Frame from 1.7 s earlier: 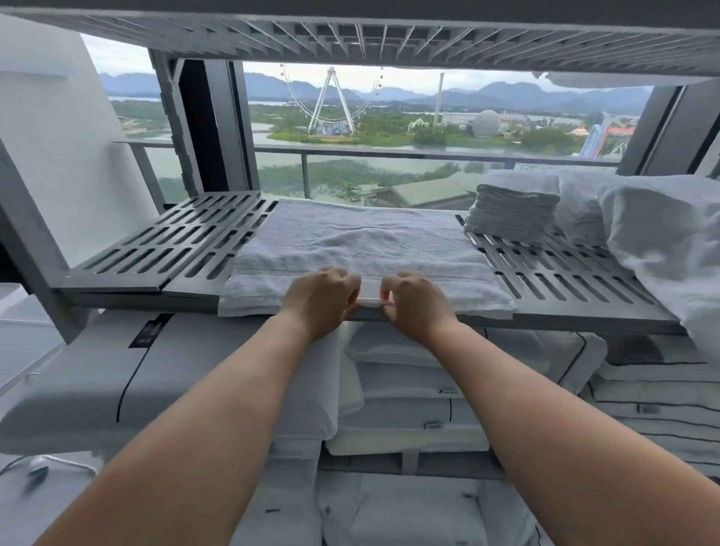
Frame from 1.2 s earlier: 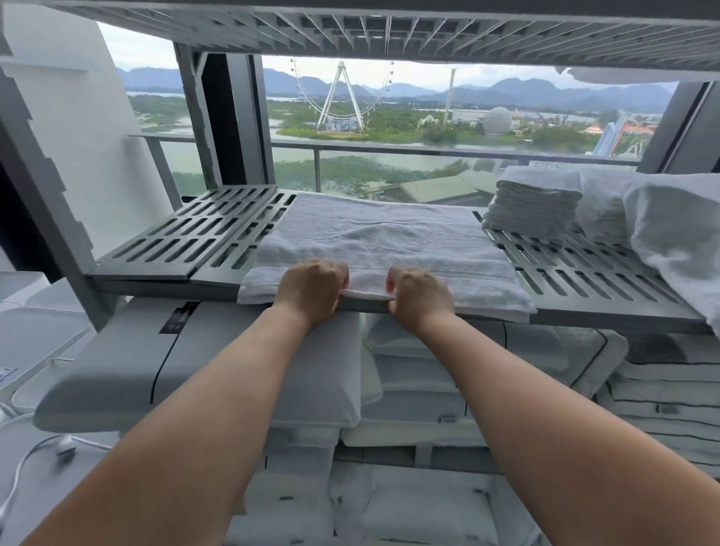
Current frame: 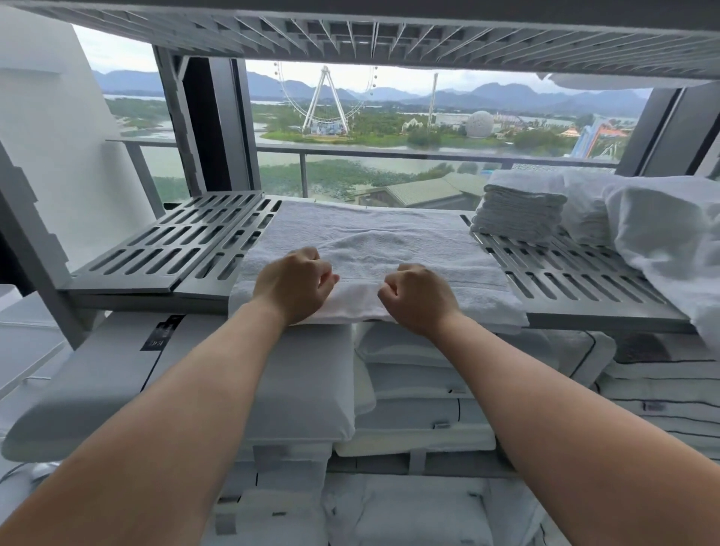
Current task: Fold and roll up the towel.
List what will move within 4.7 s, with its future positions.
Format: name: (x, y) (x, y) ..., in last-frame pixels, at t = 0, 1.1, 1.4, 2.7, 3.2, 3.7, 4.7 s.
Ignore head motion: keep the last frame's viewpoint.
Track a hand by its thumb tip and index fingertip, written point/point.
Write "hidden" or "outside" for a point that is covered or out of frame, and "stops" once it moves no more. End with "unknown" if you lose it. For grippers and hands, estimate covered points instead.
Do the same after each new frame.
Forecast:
white towel: (371, 254) (387, 275) (376, 278) (370, 274) (377, 278) stops
left hand: (337, 274)/(322, 283) (378, 218)/(365, 227) (367, 217)/(361, 217) (341, 195)/(341, 199) (333, 225)/(336, 229) (333, 242)/(343, 241) (326, 250)/(344, 250)
right hand: (386, 286)/(396, 301) (423, 218)/(423, 221) (412, 207)/(408, 198) (420, 204)/(419, 204) (430, 236)/(426, 234) (439, 248)/(431, 246) (417, 254)/(411, 253)

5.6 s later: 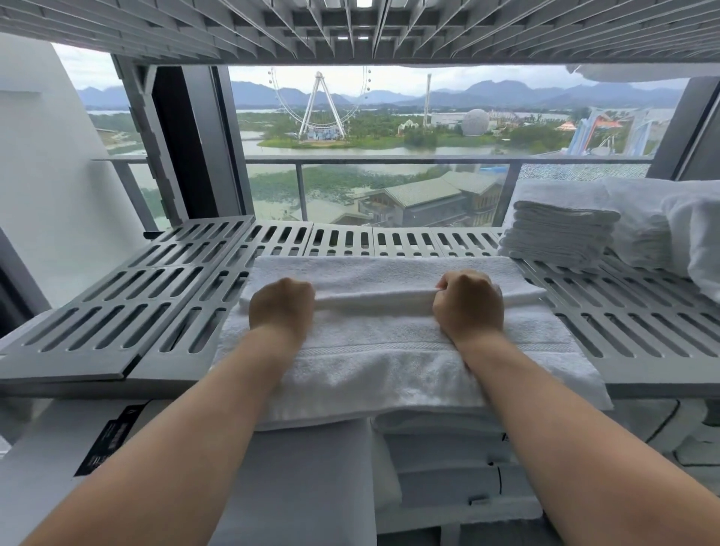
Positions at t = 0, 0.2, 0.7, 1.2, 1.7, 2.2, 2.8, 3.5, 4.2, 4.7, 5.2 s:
white towel: (388, 330) (392, 330) (400, 328) (403, 332) (396, 339) (390, 340) (389, 310) (384, 288) stops
left hand: (292, 301)/(298, 307) (302, 302)/(305, 308) (367, 320)/(359, 305) (377, 358)/(385, 348) (346, 418)/(365, 373) (305, 397)/(328, 376) (286, 283)/(293, 286) (308, 260)/(313, 256) (310, 252)/(326, 245) (402, 281)/(387, 259) (463, 277)/(454, 272)
right hand: (453, 288)/(445, 291) (453, 292)/(440, 297) (476, 298)/(468, 300) (457, 321)/(455, 320) (433, 442)/(437, 377) (496, 403)/(467, 379) (483, 311)/(466, 288) (429, 258)/(420, 259) (422, 248)/(430, 256) (421, 273)/(423, 270) (520, 287)/(514, 283)

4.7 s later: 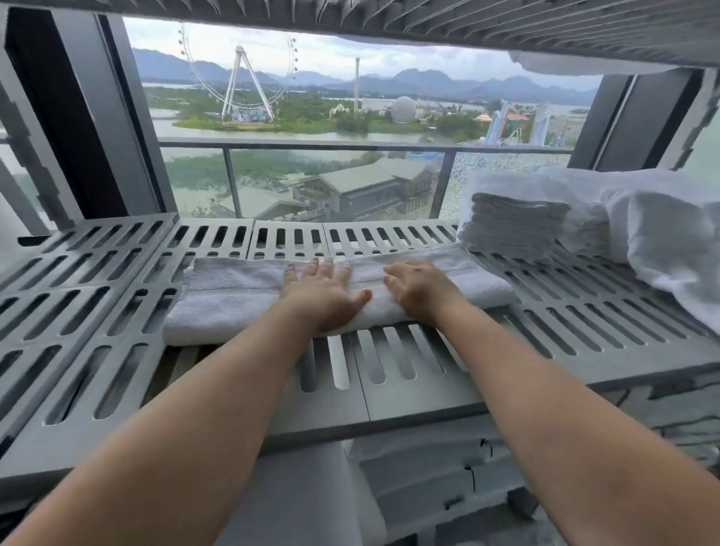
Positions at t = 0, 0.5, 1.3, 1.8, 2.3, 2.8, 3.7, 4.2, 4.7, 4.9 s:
white towel: (343, 293) (344, 290) (348, 292) (342, 292) (338, 294) (333, 291) (293, 272) (273, 276) stops
left hand: (368, 288)/(347, 261) (432, 279)/(419, 272) (448, 287)/(431, 263) (448, 286)/(431, 262) (447, 287)/(437, 261) (412, 280)/(402, 272) (163, 241)/(196, 269) (169, 230)/(193, 259) (232, 241)/(225, 225) (215, 229)/(229, 223)
right hand: (387, 276)/(386, 272) (487, 285)/(479, 280) (482, 269)/(471, 263) (470, 263)/(470, 263) (463, 249)/(463, 262) (460, 245)/(452, 254) (225, 232)/(236, 246) (196, 288)/(211, 281) (198, 308)/(202, 278) (206, 282)/(206, 264)

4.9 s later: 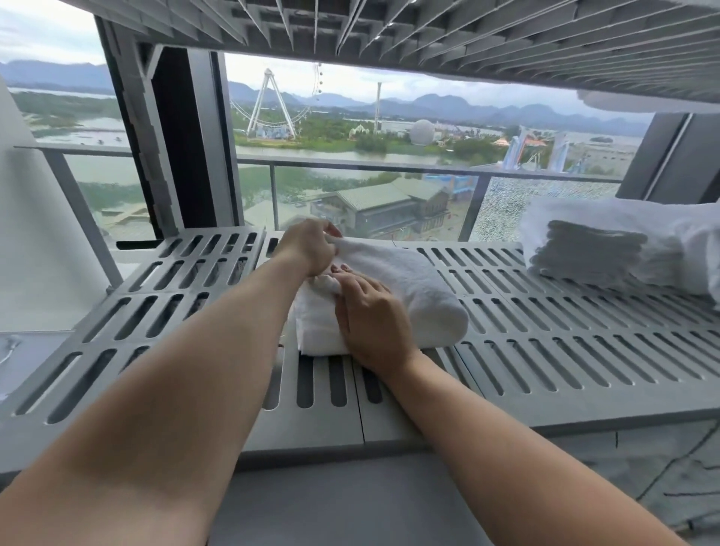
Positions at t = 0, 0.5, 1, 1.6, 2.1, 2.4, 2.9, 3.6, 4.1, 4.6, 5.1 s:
white towel: (385, 290) (388, 295) (387, 297) (389, 326) (409, 323) (410, 314) (416, 308) (503, 303) (581, 253) (601, 207) (632, 187)
left hand: (327, 244)/(338, 239) (319, 262)/(354, 247) (325, 281)/(347, 257) (338, 300)/(361, 285) (407, 285)/(392, 261) (404, 295)/(393, 270) (382, 297)/(371, 276) (507, 305)/(474, 262) (578, 252)/(556, 210) (586, 203)/(570, 166) (622, 178)/(604, 149)
right hand: (341, 292)/(337, 275) (320, 320)/(322, 316) (344, 315)/(343, 318) (412, 289)/(429, 292) (436, 312)/(444, 299) (458, 307)/(455, 295) (458, 294)/(461, 305) (550, 276)/(547, 279) (634, 232)/(627, 237) (656, 188)/(649, 192) (689, 166)/(677, 171)

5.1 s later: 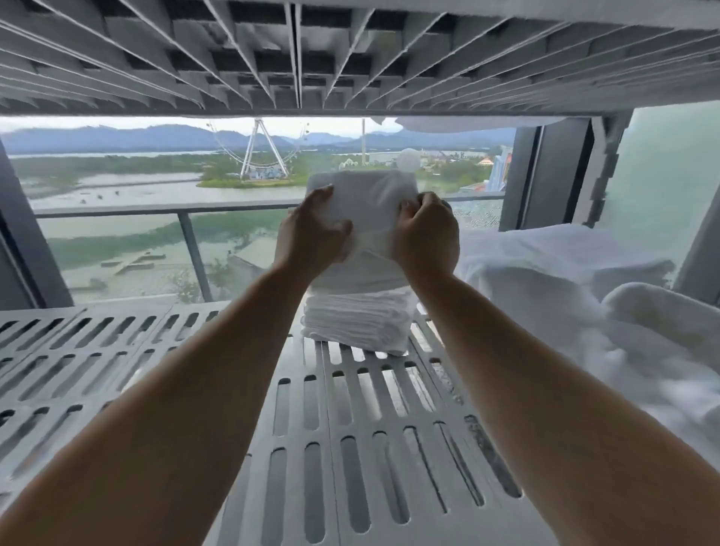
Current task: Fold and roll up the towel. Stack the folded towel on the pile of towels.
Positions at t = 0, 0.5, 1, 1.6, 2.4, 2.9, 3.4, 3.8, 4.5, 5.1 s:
white towel: (364, 229) (376, 224) (372, 231) (387, 233) (372, 235) stops
white towel: (585, 349) (585, 349) (585, 349) (585, 349) (555, 401) (571, 426) (595, 437) (548, 496) (176, 531) (54, 514)
left hand: (347, 220)/(328, 185) (357, 214)/(350, 185) (350, 232)/(343, 229) (383, 230)/(392, 224) (462, 261)/(451, 269) (499, 371)/(486, 383) (478, 370)/(476, 344) (372, 440)/(379, 406) (22, 402)/(45, 380) outside/(35, 342)
right hand: (416, 199)/(417, 204) (418, 205)/(425, 208) (405, 238)/(419, 210) (406, 247)/(408, 238) (522, 270)/(512, 267) (551, 329)/(539, 314) (546, 375)/(526, 348) (492, 461)/(463, 418) (192, 442)/(185, 441) (58, 395)/(82, 399)

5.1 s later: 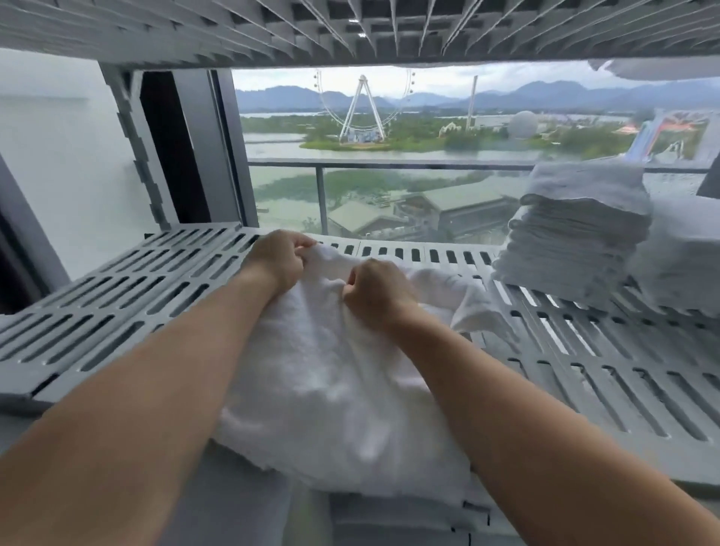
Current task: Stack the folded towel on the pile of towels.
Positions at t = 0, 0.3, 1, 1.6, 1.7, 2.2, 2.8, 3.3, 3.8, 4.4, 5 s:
white towel: (343, 366) (327, 347) (332, 337) (351, 316) (358, 312) (323, 306) (323, 312) (313, 318) (310, 313) (317, 334) (319, 334)
left hand: (301, 252)/(316, 246) (315, 242)/(326, 225) (387, 309)/(350, 307) (330, 340)/(344, 340) (307, 328)/(325, 338) (319, 332)/(336, 318) (307, 300)/(313, 319) (340, 358)/(364, 339) (356, 337)/(366, 348) (350, 393)/(348, 387) (313, 394)/(342, 381)
right hand: (349, 284)/(355, 292) (343, 272)/(339, 280) (414, 290)/(414, 280) (422, 302)/(433, 289) (436, 306)/(436, 301) (409, 303)/(413, 295) (397, 328)/(399, 338) (401, 358)/(399, 342) (418, 374)/(406, 355) (448, 400)/(429, 383) (411, 396)/(417, 395)

